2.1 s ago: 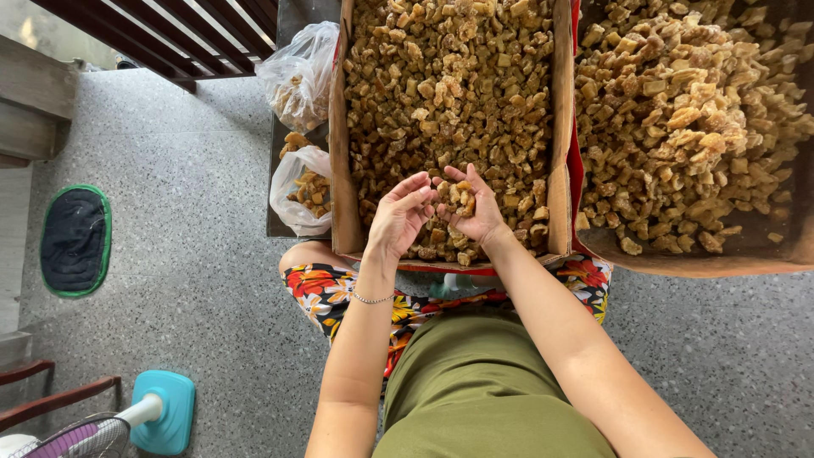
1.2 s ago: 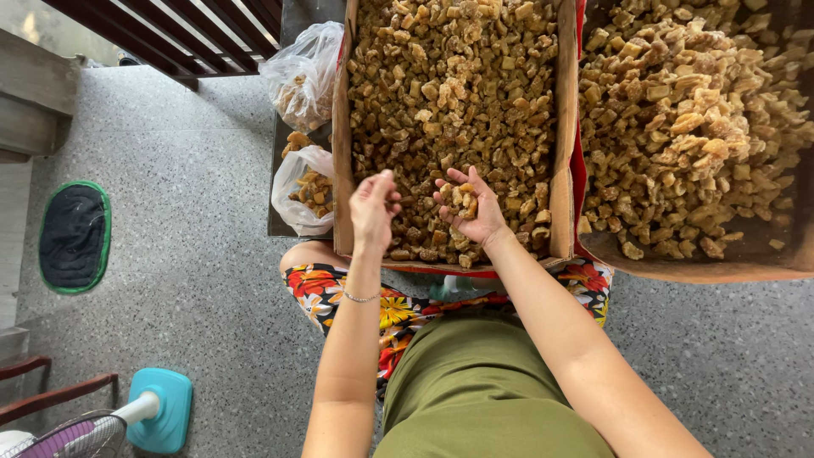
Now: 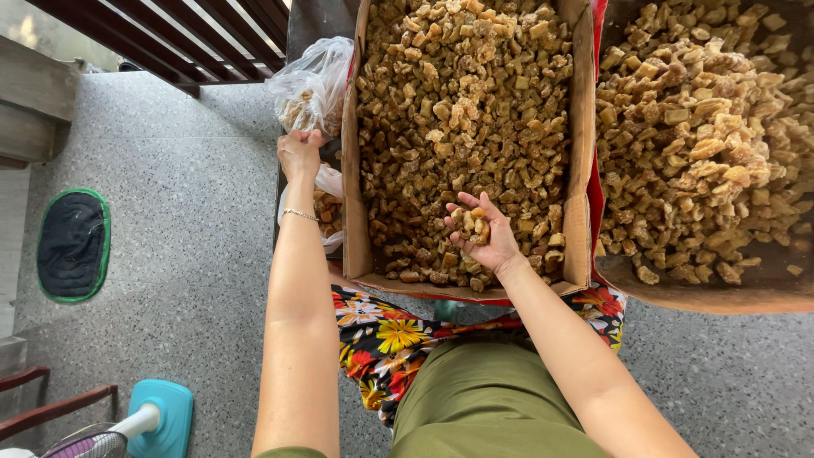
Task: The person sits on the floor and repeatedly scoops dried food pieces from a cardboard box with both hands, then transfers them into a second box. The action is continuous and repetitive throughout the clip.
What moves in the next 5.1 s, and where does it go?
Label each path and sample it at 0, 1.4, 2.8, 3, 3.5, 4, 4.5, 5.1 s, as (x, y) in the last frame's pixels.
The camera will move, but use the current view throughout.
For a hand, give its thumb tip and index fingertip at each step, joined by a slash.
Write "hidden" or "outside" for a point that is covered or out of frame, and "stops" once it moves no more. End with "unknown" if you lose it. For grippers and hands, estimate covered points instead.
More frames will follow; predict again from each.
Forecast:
handful of dried food pieces: (472, 225) (478, 218) (474, 219) (475, 220) (620, 150) hidden hidden hidden
left hand: (318, 130)/(314, 138) (432, 199)/(425, 185) (446, 213)/(446, 225) (432, 213)/(437, 221) (438, 224)/(434, 215) (442, 224)/(436, 206) (479, 181)/(442, 134) (464, 226)/(445, 195)
right hand: (485, 194)/(462, 195) (512, 189)/(478, 184) (500, 188)/(464, 192) (503, 188)/(468, 191) (674, 129)/(633, 127) (629, 108)/(648, 100) (495, 195)/(496, 189) (497, 194)/(499, 188)

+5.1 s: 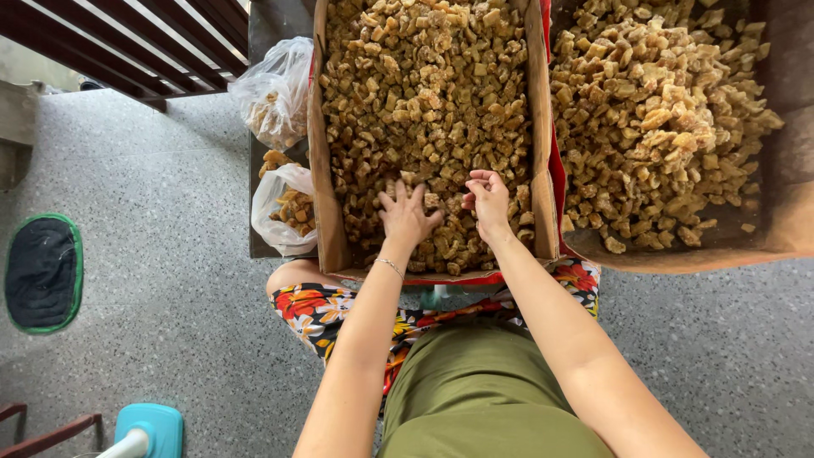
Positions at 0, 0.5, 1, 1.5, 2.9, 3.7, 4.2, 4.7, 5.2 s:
handful of dried food pieces: hidden (437, 213) (448, 201) (447, 210) (451, 207) (467, 196) (470, 197) (457, 199) (457, 203)
left hand: (442, 215)/(421, 186) (426, 200)/(432, 198) (389, 181)/(406, 182) (388, 189)/(421, 188) (427, 185)/(439, 177) (428, 192)/(421, 173) (442, 241)/(425, 219) (412, 223)/(411, 219) (447, 197)/(452, 178)
right hand: (470, 181)/(472, 175) (473, 177)/(461, 174) (472, 172)/(441, 171) (459, 181)/(437, 179) (466, 176)/(438, 180) (489, 167)/(462, 167) (488, 168)/(468, 168) (485, 166)/(455, 162) (482, 170)/(446, 170)

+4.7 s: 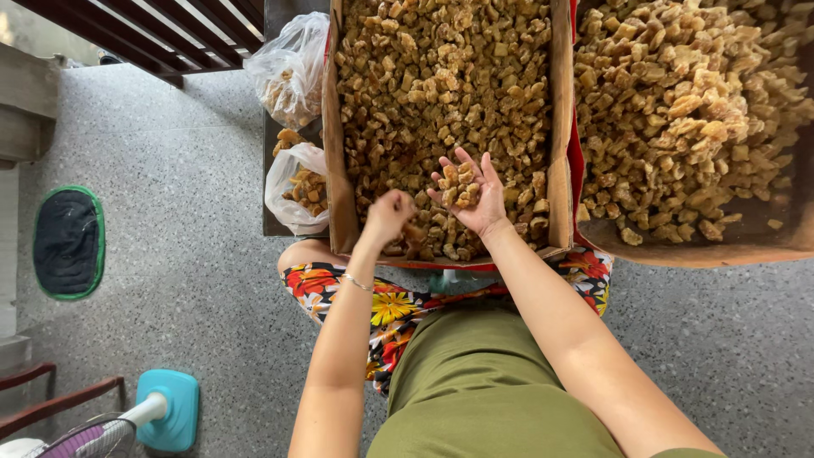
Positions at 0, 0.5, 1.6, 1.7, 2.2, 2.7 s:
left hand: (414, 209)/(413, 205) (449, 182)/(455, 164) (420, 214)/(417, 194) (424, 225)/(428, 207) (404, 226)/(408, 214) (447, 191)/(457, 163)

